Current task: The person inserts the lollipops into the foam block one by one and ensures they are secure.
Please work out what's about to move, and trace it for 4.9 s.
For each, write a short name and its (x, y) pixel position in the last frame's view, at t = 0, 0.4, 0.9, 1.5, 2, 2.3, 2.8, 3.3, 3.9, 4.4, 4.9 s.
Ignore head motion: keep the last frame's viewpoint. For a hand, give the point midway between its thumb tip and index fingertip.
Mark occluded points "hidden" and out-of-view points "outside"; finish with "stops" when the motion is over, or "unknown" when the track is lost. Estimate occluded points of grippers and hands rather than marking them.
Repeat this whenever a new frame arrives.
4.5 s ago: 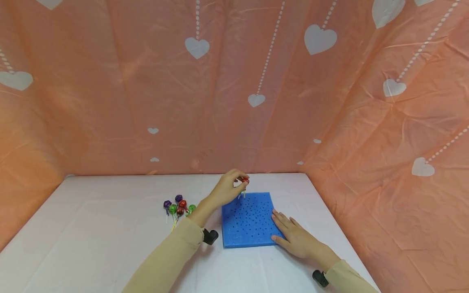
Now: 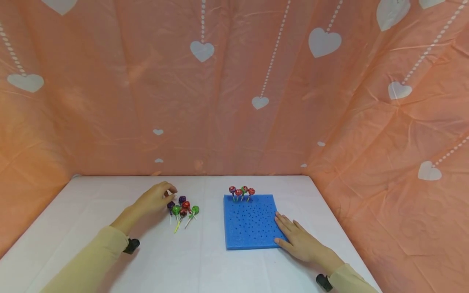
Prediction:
purple lollipop: (171, 206) (172, 206) (171, 206) (171, 205) (173, 198) (180, 191) (198, 188) (220, 189) (244, 189) (256, 188) (259, 189)
left hand: (173, 195) (171, 203) (171, 203) (171, 204) (172, 196) (178, 191) (196, 189) (218, 190) (243, 189) (256, 189) (258, 191)

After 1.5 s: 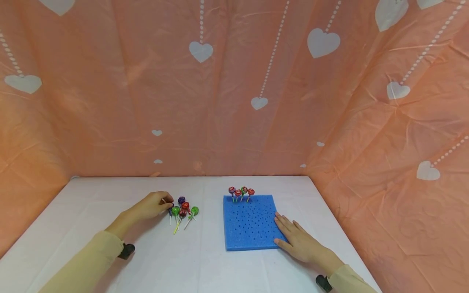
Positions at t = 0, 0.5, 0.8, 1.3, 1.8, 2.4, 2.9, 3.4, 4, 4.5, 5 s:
purple lollipop: (171, 206) (172, 199) (179, 192) (197, 188) (219, 190) (243, 189) (255, 188) (258, 190) stops
left hand: (170, 205) (171, 197) (177, 192) (195, 190) (218, 191) (242, 189) (255, 189) stops

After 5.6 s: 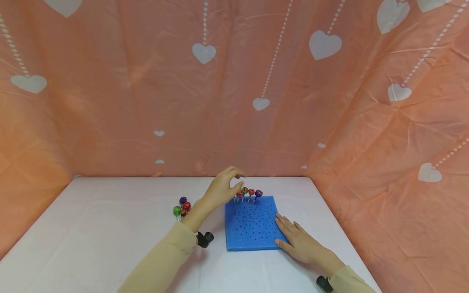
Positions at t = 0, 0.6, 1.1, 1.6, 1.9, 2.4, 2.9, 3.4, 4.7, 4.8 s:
green lollipop: (177, 211) (177, 211) (177, 211) (177, 210) (178, 210) (177, 209) (178, 204) (184, 195) (228, 193) (231, 195)
left hand: (241, 180) (195, 180) (178, 197) (177, 209) (177, 211) (177, 211) (178, 205) (183, 196) (227, 192) (230, 194)

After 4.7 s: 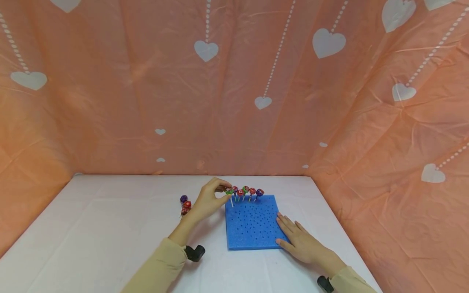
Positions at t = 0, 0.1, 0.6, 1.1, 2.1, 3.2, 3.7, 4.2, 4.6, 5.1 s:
green lollipop: (229, 192) (232, 194) (237, 198) (237, 201) stops
left hand: (228, 191) (231, 193) (236, 197) (237, 203) (226, 193) (186, 202) (185, 212) (184, 214) (184, 214) (187, 207)

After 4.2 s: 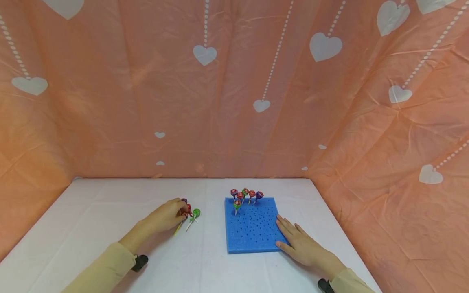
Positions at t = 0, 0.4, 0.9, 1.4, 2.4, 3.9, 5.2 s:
dark red lollipop: (182, 213) (183, 212) (185, 207) (200, 200) (235, 199) (244, 203) (244, 204)
left hand: (184, 217) (184, 217) (186, 210) (198, 201) (233, 198) (243, 205) (230, 196)

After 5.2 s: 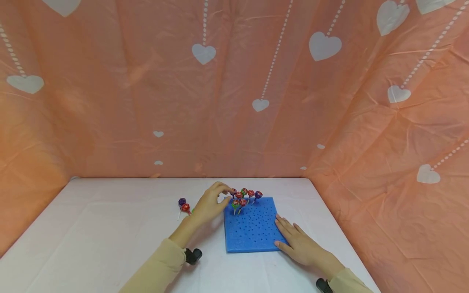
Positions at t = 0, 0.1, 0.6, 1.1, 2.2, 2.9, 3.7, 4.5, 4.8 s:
purple lollipop: (182, 202) (182, 202) (182, 202) (182, 202) (182, 200) (180, 197) (191, 188) (221, 192) (231, 194)
left hand: (229, 195) (224, 194) (199, 189) (183, 189) (182, 200) (180, 195) (190, 188) (220, 192) (229, 194)

